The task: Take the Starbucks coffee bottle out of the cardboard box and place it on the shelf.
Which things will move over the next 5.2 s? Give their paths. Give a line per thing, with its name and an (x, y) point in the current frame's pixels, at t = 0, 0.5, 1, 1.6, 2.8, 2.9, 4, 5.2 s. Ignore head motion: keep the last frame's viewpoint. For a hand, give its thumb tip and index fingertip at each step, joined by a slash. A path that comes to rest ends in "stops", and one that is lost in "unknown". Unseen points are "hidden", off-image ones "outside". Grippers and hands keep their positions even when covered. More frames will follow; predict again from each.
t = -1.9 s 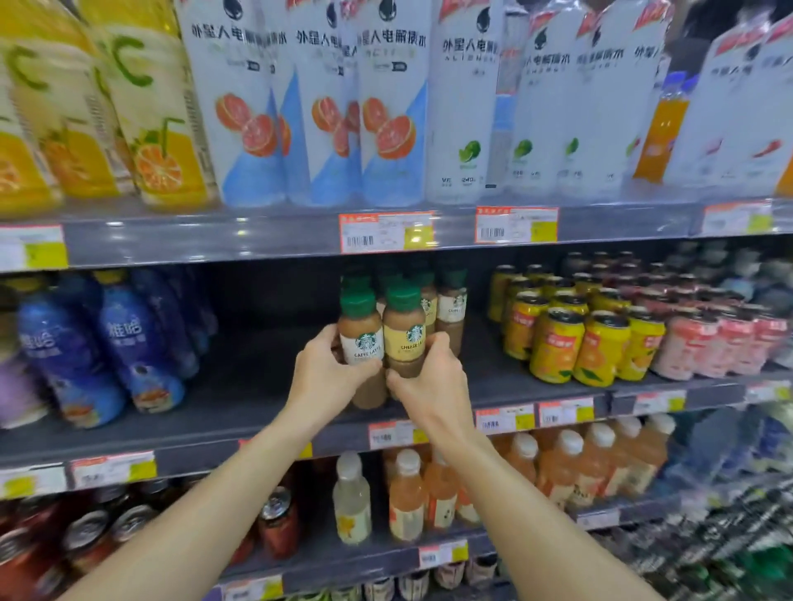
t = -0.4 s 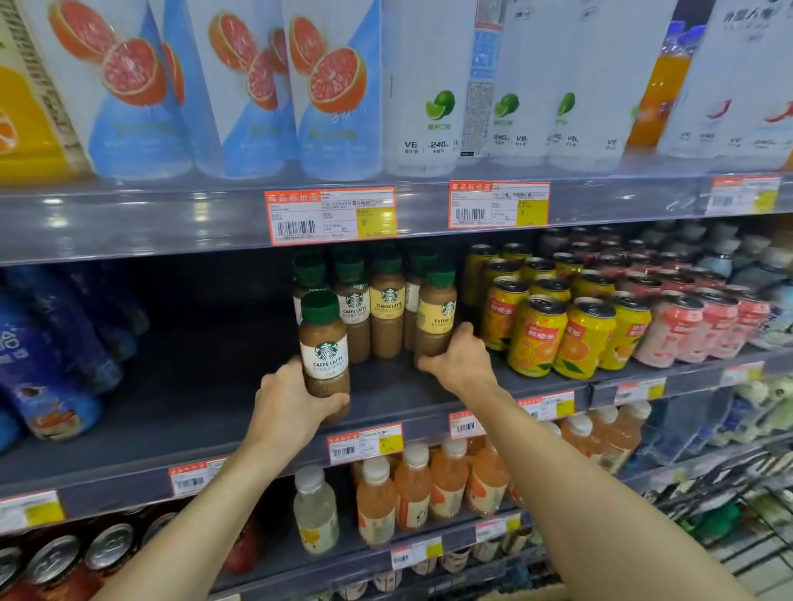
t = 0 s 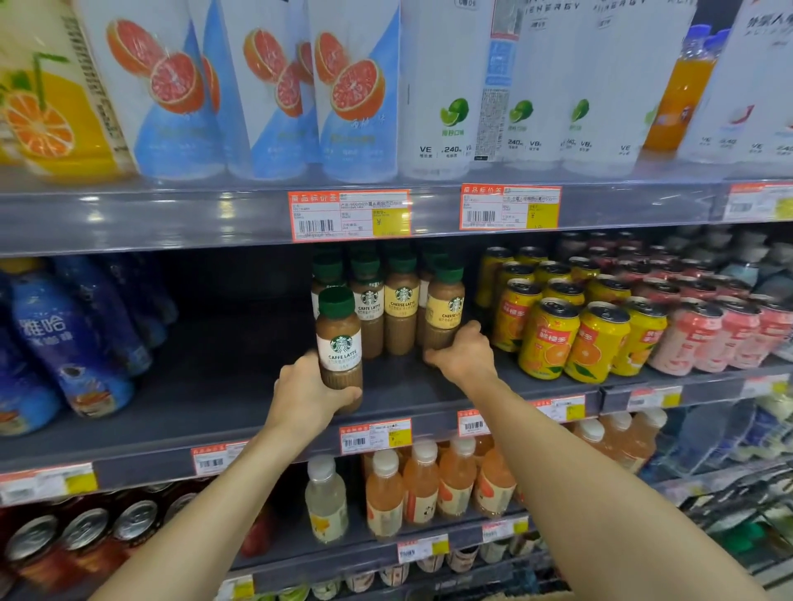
white-label Starbucks coffee bottle: (339, 347) (352, 347) (406, 328) (409, 320) (409, 311) stops
left hand: (360, 391)/(337, 363) (376, 389)/(341, 361) (426, 370)/(399, 350) (430, 360)/(405, 342) (496, 554)/(453, 504) (523, 590)/(474, 537) outside outside
right hand: (423, 354)/(460, 334) (423, 366)/(465, 350) (427, 396)/(460, 356) (427, 396)/(460, 355) (498, 573)/(514, 508) outside/(539, 560) outside outside

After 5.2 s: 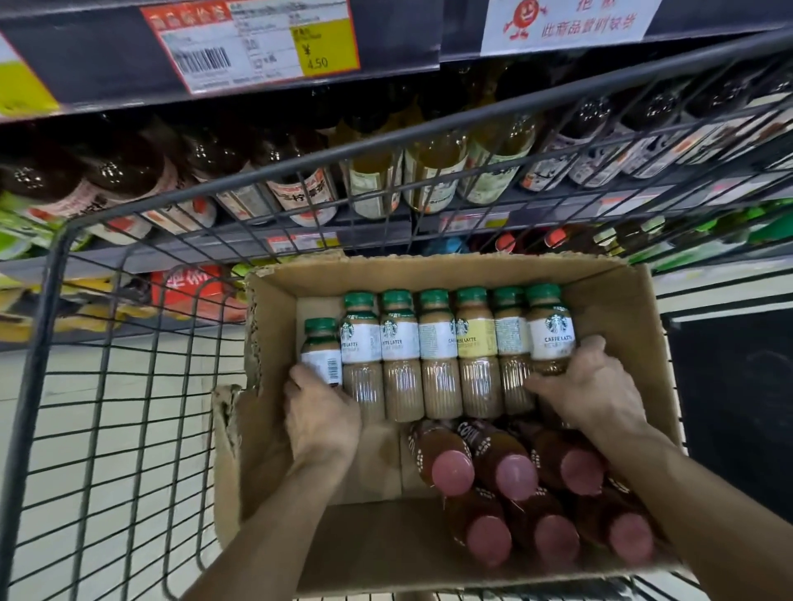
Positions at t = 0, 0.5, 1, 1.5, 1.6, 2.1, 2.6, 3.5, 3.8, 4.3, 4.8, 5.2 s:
white-label Starbucks coffee bottle: (322, 368) (324, 388) (316, 333) hidden hidden hidden hidden hidden hidden hidden hidden hidden
white-label Starbucks coffee bottle: (550, 341) (538, 341) (427, 346) hidden hidden hidden hidden hidden hidden hidden hidden hidden
left hand: (334, 392)/(311, 378) (339, 413)/(301, 394) (381, 340)/(303, 316) unknown
right hand: (525, 377)/(576, 359) (518, 381)/(561, 348) (406, 416)/(459, 353) unknown

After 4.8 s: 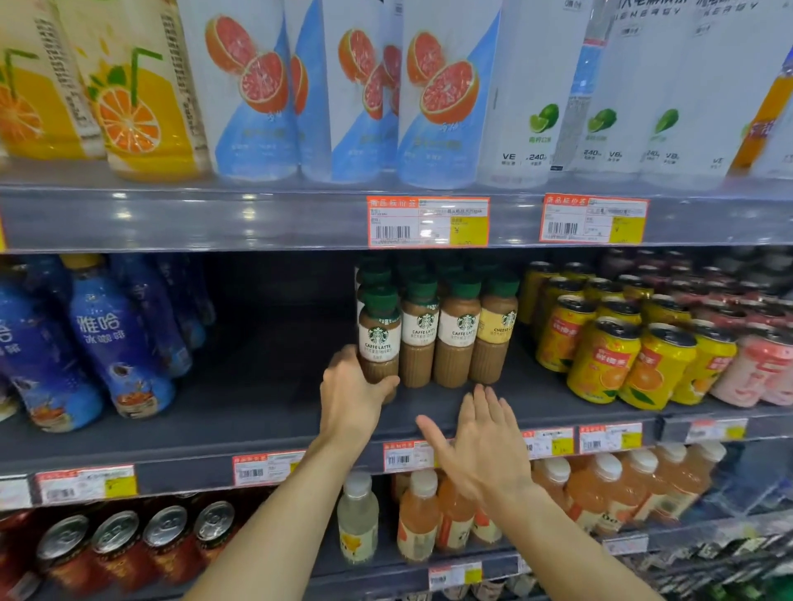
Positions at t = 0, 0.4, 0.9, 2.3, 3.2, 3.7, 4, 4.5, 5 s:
white-label Starbucks coffee bottle: hidden hidden hidden outside outside outside outside outside (506, 474)
white-label Starbucks coffee bottle: outside outside outside outside outside outside outside outside (564, 459)
left hand: (398, 376)/(367, 358) (396, 376)/(365, 358) (396, 379)/(358, 354) outside outside outside outside outside (546, 507)/(498, 467)
right hand: (424, 417)/(468, 383) (424, 418)/(467, 391) (424, 416)/(468, 389) outside outside outside outside outside (569, 539)/(567, 464)

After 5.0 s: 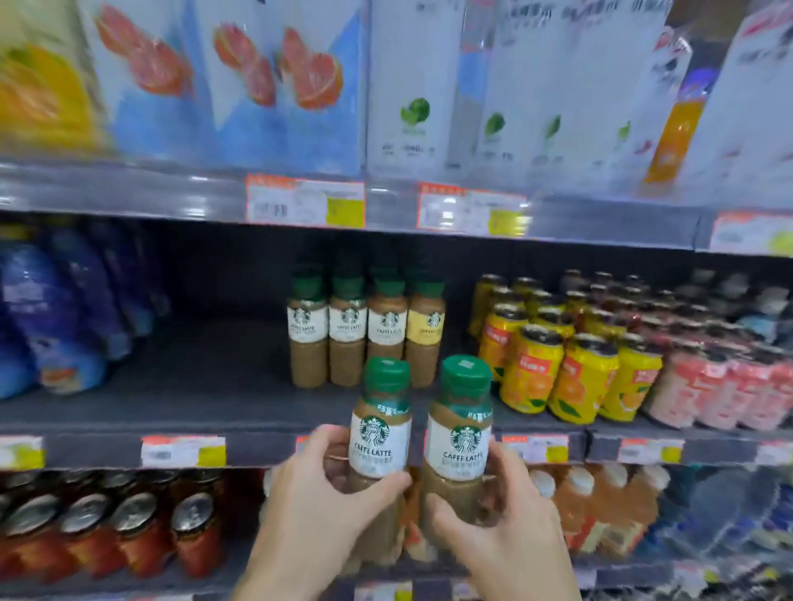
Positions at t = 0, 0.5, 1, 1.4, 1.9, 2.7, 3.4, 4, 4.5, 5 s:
white-label Starbucks coffee bottle: (379, 452) (342, 338) (343, 345) (342, 342) (343, 352) (368, 353) (378, 351) (391, 339) (388, 332) (382, 330)
white-label Starbucks coffee bottle: (457, 449) (400, 342) (390, 351) (386, 354) (405, 356) (428, 339) stops
left hand: (413, 488)/(375, 447) (366, 362)/(344, 336) (366, 364)/(344, 338) (362, 361)/(343, 338) (365, 380)/(340, 352) (386, 382)/(364, 356) (391, 398)/(366, 380) (404, 382)/(379, 372) (400, 377)/(372, 369) (396, 380)/(365, 371)
right hand: (428, 521)/(451, 450) (376, 385)/(404, 341) (369, 389)/(392, 352) (367, 385)/(391, 353) (387, 390)/(411, 369) (410, 375)/(431, 359) (413, 406)/(453, 375) (413, 401)/(453, 381) (415, 406)/(448, 382) (410, 405)/(445, 380)

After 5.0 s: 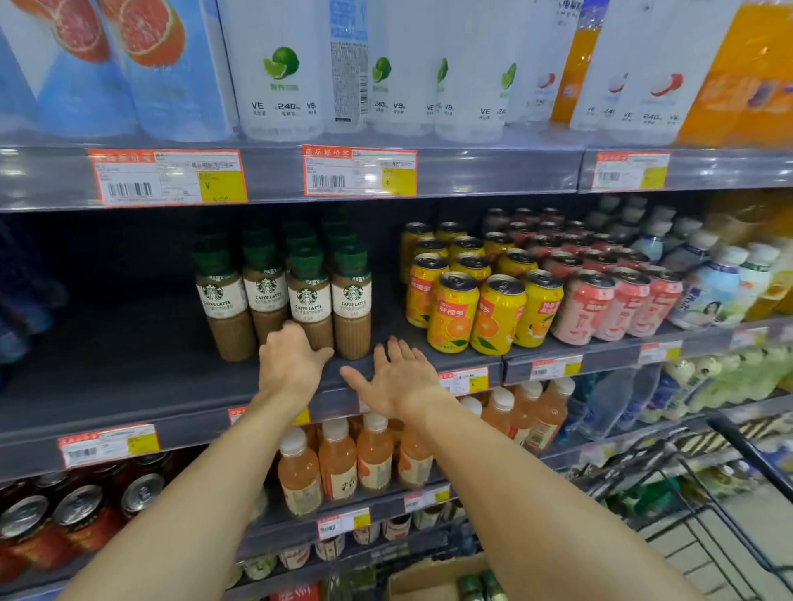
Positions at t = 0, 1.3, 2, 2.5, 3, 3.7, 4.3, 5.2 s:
white-label Starbucks coffee bottle: hidden outside outside outside (383, 539) (182, 351) (202, 331) (216, 336)
yellow-label Starbucks coffee bottle: hidden outside outside (488, 600) (428, 529) (250, 337) (260, 328) (267, 312)
left hand: (331, 347)/(299, 342) outside outside outside (412, 557)/(377, 530) (211, 375)/(177, 331) (226, 345)/(205, 313) (235, 356)/(219, 328)
right hand: (346, 368)/(380, 339) outside outside outside (410, 574)/(427, 528) (232, 380)/(255, 337) (244, 362)/(272, 322) (267, 354)/(288, 337)

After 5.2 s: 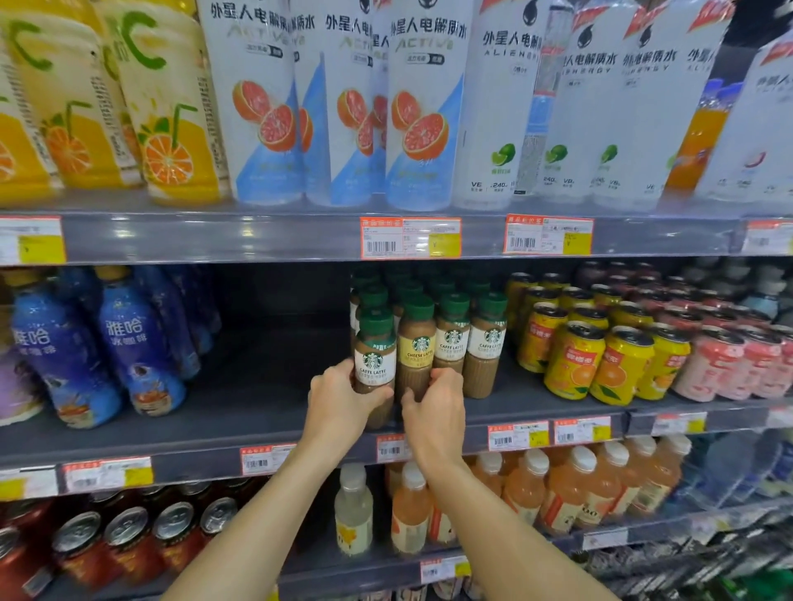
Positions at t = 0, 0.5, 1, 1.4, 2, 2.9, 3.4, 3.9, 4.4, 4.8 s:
white-label Starbucks coffee bottle: (374, 367) (375, 367) (373, 358) (374, 349) (372, 342) hidden hidden hidden hidden hidden
left hand: (392, 386)/(373, 360) (390, 386)/(372, 362) (390, 378)/(369, 355) (391, 370)/(367, 351) (393, 373)/(335, 349) outside/(615, 583) outside outside outside outside
right hand: (410, 387)/(428, 372) (408, 378)/(425, 369) (415, 435)/(432, 420) (424, 432)/(431, 430) (407, 429)/(426, 395) outside outside outside outside outside

